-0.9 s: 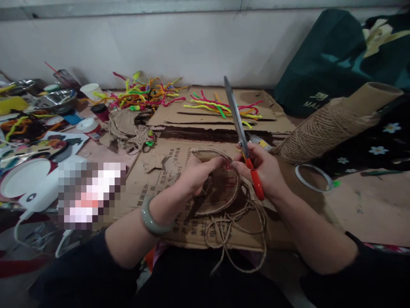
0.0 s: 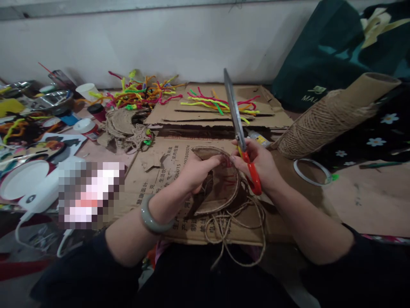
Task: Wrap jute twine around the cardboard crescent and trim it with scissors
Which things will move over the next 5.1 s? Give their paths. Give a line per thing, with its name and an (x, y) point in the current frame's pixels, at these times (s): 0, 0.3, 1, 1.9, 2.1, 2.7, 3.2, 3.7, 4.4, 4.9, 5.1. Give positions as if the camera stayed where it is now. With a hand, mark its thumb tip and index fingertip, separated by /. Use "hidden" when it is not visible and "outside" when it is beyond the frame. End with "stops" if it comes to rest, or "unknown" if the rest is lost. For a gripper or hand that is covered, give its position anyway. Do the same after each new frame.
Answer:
twine-edged cardboard crescent: (225, 178) (224, 178) (225, 179) (224, 146) (220, 143) (215, 137) (203, 178) (193, 180) (201, 196) (200, 201) (202, 203)
scissors with red and yellow handles: (242, 142) (240, 143) (239, 143) (252, 135) (254, 134) (256, 133) (237, 149) (255, 134) (245, 146) stops
loose length of jute twine: (235, 223) (235, 223) (235, 223) (235, 223) (235, 223) (235, 223) (235, 223) (236, 211) (243, 217) stops
left hand: (226, 157)/(226, 153) (226, 157)/(226, 154) (223, 149)/(225, 151) (230, 158)/(228, 157) (229, 162)/(227, 160) (233, 164)/(228, 170) (213, 149)/(210, 148) (209, 149)/(204, 152) (222, 163)/(220, 165) (225, 165)/(220, 171) (227, 168)/(222, 173)
right hand: (229, 160)/(232, 145) (227, 161)/(230, 146) (227, 161)/(231, 147) (232, 153)/(241, 140) (233, 150)/(241, 137) (237, 148)/(244, 135) (232, 169)/(228, 157) (245, 156)/(243, 139) (230, 165)/(232, 151) stops

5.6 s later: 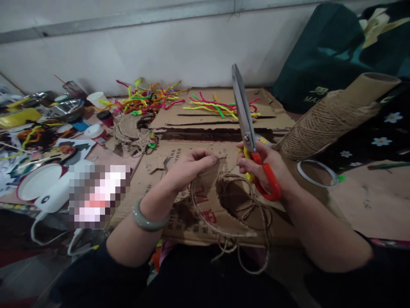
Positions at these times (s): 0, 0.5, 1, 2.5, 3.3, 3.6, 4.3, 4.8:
twine-edged cardboard crescent: (206, 204) (210, 197) (215, 159) (228, 156) (234, 165) (232, 162) (212, 139) (224, 152)
scissors with red and yellow handles: (249, 142) (240, 153) (248, 150) (246, 166) (249, 169) (248, 169) (240, 157) (243, 161)
left hand: (223, 159)/(215, 165) (195, 134)/(194, 143) (176, 126)/(178, 131) (200, 146)/(198, 134) (202, 151)/(201, 142) (202, 151)/(200, 142) (188, 132)/(183, 127) (202, 142)/(200, 137)
right hand: (233, 161)/(237, 148) (228, 170)/(232, 154) (233, 159)/(234, 154) (231, 170)/(226, 161) (239, 170)/(232, 165) (235, 173)/(229, 165) (244, 166)/(242, 157) (239, 165)/(234, 151)

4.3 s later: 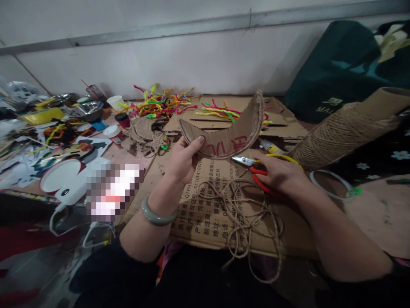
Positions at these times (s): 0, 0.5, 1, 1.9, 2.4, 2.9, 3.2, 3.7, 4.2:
twine-edged cardboard crescent: (227, 144) (239, 157) (240, 167) (238, 174) (238, 167) (221, 158) (222, 172) (218, 187) (227, 180)
left hand: (206, 136)/(200, 131) (219, 146)/(215, 141) (224, 148)/(220, 148) (224, 145)/(222, 151) (221, 140)/(220, 151) (217, 145)/(217, 148) (225, 156)/(227, 163) (228, 165)/(223, 179) (228, 165)/(231, 174)
right hand: (254, 172)/(253, 163) (252, 171)/(247, 157) (257, 162)/(253, 155) (259, 156)/(262, 160) (260, 152)/(264, 156) (244, 176)/(249, 175) (253, 161)/(252, 158) (241, 176)/(240, 173) (244, 169)/(244, 168)

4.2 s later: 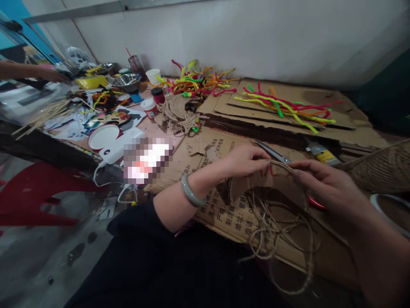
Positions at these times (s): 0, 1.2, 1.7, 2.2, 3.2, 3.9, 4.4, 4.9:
twine-edged cardboard crescent: (263, 177) (277, 179) (270, 168) (291, 140) (272, 149) (229, 220) (221, 246) (220, 248)
scissors with red and yellow handles: (286, 162) (286, 162) (286, 162) (286, 162) (290, 163) (343, 289) (278, 272) (278, 279)
left hand: (270, 162)/(271, 172) (279, 158)/(281, 165) (272, 157)/(271, 157) (272, 149)/(271, 143) (278, 162)/(281, 147) (226, 231)/(222, 230) (223, 264)/(232, 252) unknown
right hand: (288, 170)/(285, 168) (288, 167)/(290, 171) (279, 154)/(276, 157) (313, 130)/(304, 140) (302, 182)/(301, 176) (316, 292)/(327, 262) (261, 291)/(281, 265) (260, 292)/(277, 267)

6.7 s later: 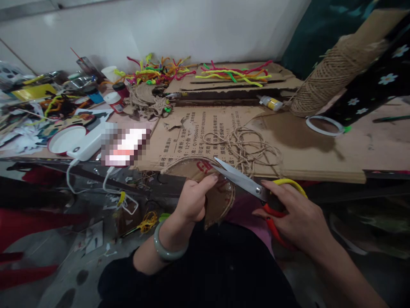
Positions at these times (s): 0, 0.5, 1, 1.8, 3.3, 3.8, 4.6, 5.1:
twine-edged cardboard crescent: (211, 175) (212, 174) (203, 163) (213, 137) (224, 154) (232, 169) (215, 151) (196, 153)
scissors with red and yellow handles: (260, 192) (261, 191) (297, 151) (253, 120) (328, 109) (271, 120) (340, 120) (302, 145)
left hand: (219, 173)/(220, 170) (221, 173)/(221, 172) (209, 158)/(208, 160) (215, 129)/(216, 131) (218, 132)/(220, 135) (237, 151)/(235, 153) (232, 192)/(229, 201) (233, 180)/(233, 172)
right hand: (253, 207)/(261, 183) (256, 205)/(260, 183) (286, 165)/(297, 149) (250, 125)/(247, 122) (322, 142)/(324, 135) (257, 155)/(257, 135) (272, 153)/(295, 121) (256, 177)/(276, 143)

